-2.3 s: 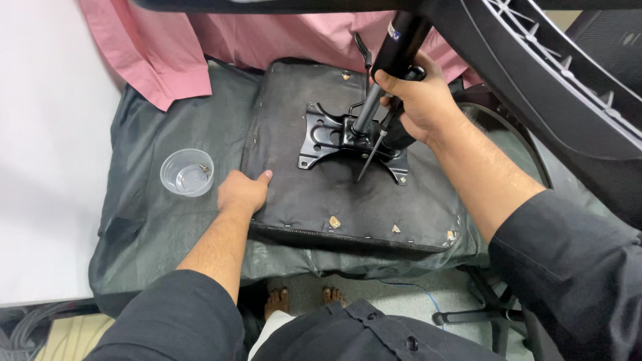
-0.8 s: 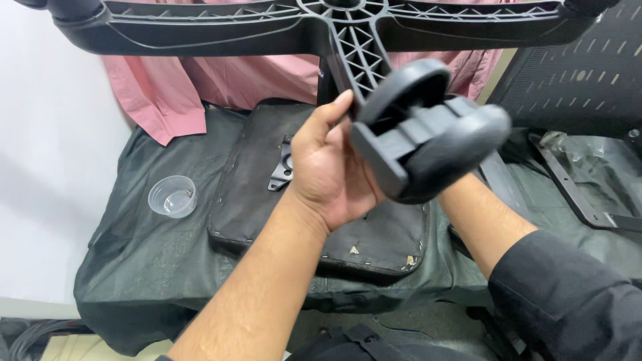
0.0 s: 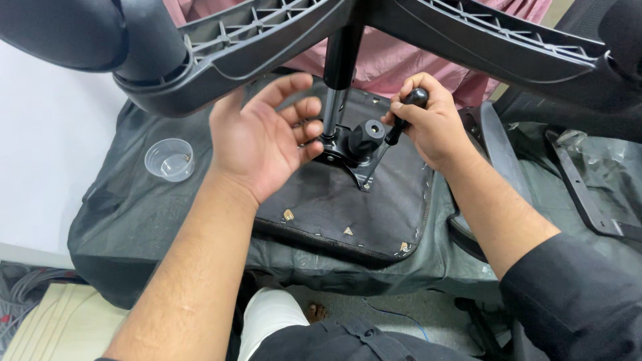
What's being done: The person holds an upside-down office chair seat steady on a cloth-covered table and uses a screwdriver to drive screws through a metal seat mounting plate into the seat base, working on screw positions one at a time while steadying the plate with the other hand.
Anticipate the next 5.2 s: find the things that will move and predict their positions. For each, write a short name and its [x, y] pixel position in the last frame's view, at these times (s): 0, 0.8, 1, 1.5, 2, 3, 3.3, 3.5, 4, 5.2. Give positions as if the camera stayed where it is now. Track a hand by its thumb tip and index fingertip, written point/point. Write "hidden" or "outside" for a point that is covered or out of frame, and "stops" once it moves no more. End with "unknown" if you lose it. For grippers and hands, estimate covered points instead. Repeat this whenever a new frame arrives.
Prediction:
black-handled screwdriver: [395, 132] [397, 142] [400, 146] [399, 149] [395, 143] [385, 144] [390, 148] [394, 148] [382, 141] [394, 152]
black chair seat with mounting plate: [331, 175] [316, 160] [318, 163] stops
five-arm chair base with casters: [356, 10] outside stops
small metal screw: [366, 186] [366, 174] [369, 174] [371, 170] [367, 163] [350, 160] [350, 166] [349, 165] [342, 158] [358, 169]
left hand: [243, 81]/[300, 96] [311, 208]/[277, 168] [313, 208]/[277, 168] [313, 208]/[278, 169] [310, 212]/[276, 171] [306, 189]/[277, 151] [305, 192]/[275, 154] [307, 192]/[274, 151] [309, 197]/[276, 156] [308, 207]/[289, 147]
right hand: [395, 104]/[405, 94] [411, 112]/[415, 109] [415, 105]/[419, 117] [412, 114]/[420, 128] [411, 96]/[417, 109] [399, 95]/[400, 109] [409, 100]/[400, 116] [418, 99]/[412, 115] [400, 92]/[399, 104] [413, 110]/[408, 124]

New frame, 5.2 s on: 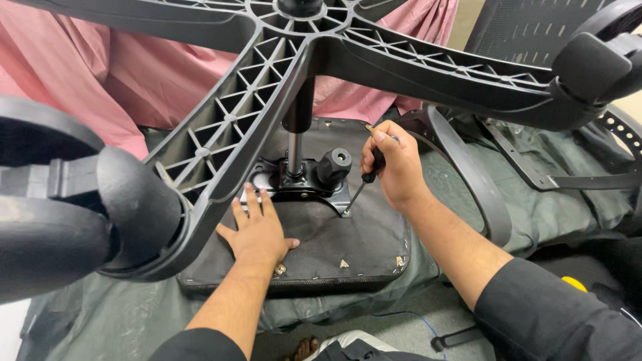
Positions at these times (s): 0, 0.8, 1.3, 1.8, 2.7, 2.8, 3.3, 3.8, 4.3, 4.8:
black-handled screwdriver: [369, 176] [370, 180] [368, 178] [363, 171] [365, 171] [360, 170] [355, 163] [363, 163] [365, 161] [362, 157]
small metal screw: [346, 213] [344, 212] [347, 212] [346, 214] [346, 211] [348, 210] [352, 199] [353, 195] [351, 197] [353, 192]
left hand: [296, 244]/[262, 189] [313, 254]/[277, 204] [314, 260]/[280, 201] [312, 262]/[279, 201] [314, 263]/[280, 202] [312, 262]/[281, 201] [281, 231]/[261, 200] stops
right hand: [377, 134]/[375, 147] [382, 138]/[379, 153] [375, 135]/[373, 151] [368, 119]/[363, 137] [367, 121]/[363, 143] [379, 116]/[358, 138] [345, 126]/[339, 141] [364, 162]/[356, 145] [353, 149]/[373, 143] [355, 156]/[358, 137]

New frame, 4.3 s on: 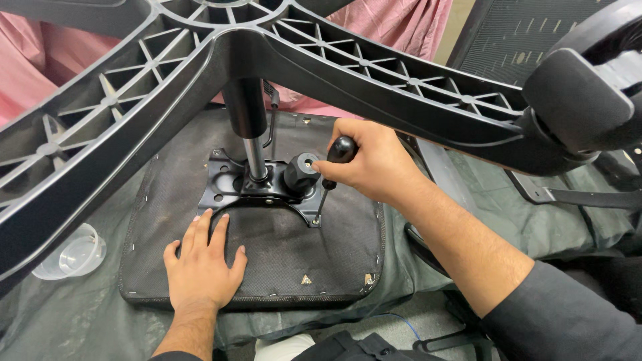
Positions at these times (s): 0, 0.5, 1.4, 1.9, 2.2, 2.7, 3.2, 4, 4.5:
black-handled screwdriver: [330, 182] [324, 179] [317, 182] [327, 179] [326, 180] [323, 188] [332, 186] [336, 185] [338, 181]
right hand: [315, 168]/[339, 160] [316, 178]/[319, 155] [310, 181]/[310, 163] [333, 169]/[328, 152] [316, 165]/[326, 154] [326, 184]/[324, 163] [341, 179]/[340, 162] [346, 176]/[346, 159] [351, 172]/[349, 155]

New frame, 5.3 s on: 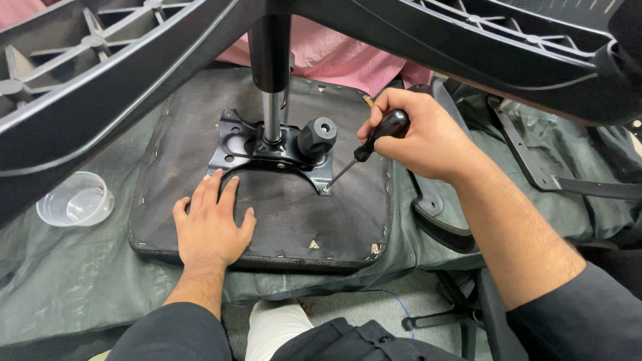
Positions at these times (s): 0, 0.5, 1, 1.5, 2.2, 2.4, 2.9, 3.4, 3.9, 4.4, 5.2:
black-handled screwdriver: [363, 152] [359, 155] [352, 151] [353, 157] [355, 161] [356, 158] [359, 158] [357, 158] [358, 153] [346, 163] [366, 159]
right hand: [381, 143]/[378, 126] [374, 146]/[372, 130] [355, 150]/[349, 136] [354, 139]/[371, 143] [361, 161]/[361, 154] [364, 156]/[365, 153] [363, 143]/[365, 148] [360, 156]/[378, 151] [366, 154]/[373, 148] [344, 150]/[357, 147] [367, 150]/[395, 155]

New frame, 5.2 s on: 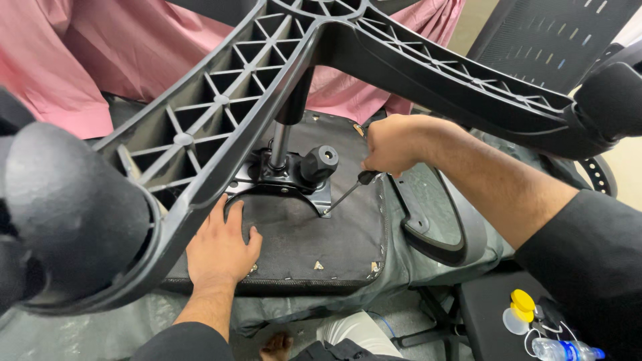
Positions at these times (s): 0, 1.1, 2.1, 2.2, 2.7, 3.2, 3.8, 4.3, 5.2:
black-handled screwdriver: [365, 178] [364, 179] [365, 179] [363, 180] [361, 181] [359, 171] [348, 183] [342, 183] [349, 184]
right hand: [366, 170]/[391, 174] [373, 180]/[374, 164] [370, 171]/[379, 169] [367, 172]/[376, 168] [371, 186]/[366, 174] [361, 154]/[369, 163] [352, 175]/[360, 169] [348, 171]/[351, 171] [357, 181]/[356, 178]

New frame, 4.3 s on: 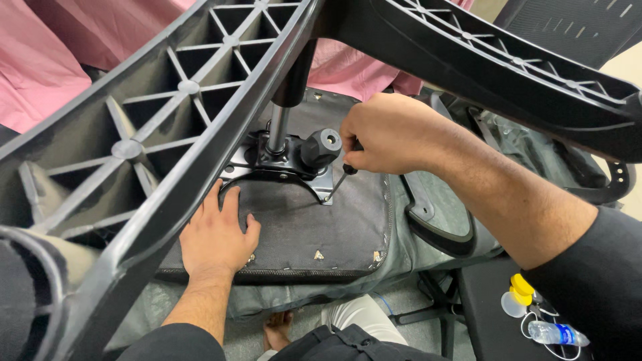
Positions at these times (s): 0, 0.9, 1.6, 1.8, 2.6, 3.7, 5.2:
black-handled screwdriver: [349, 168] [357, 171] [361, 168] [360, 165] [356, 165] [362, 161] [362, 163]
right hand: [357, 156]/[360, 156] [367, 168]/[366, 164] [369, 163]/[371, 156] [367, 161]/[367, 155] [358, 157]/[366, 151] [365, 148]/[373, 149] [372, 152]/[367, 138]

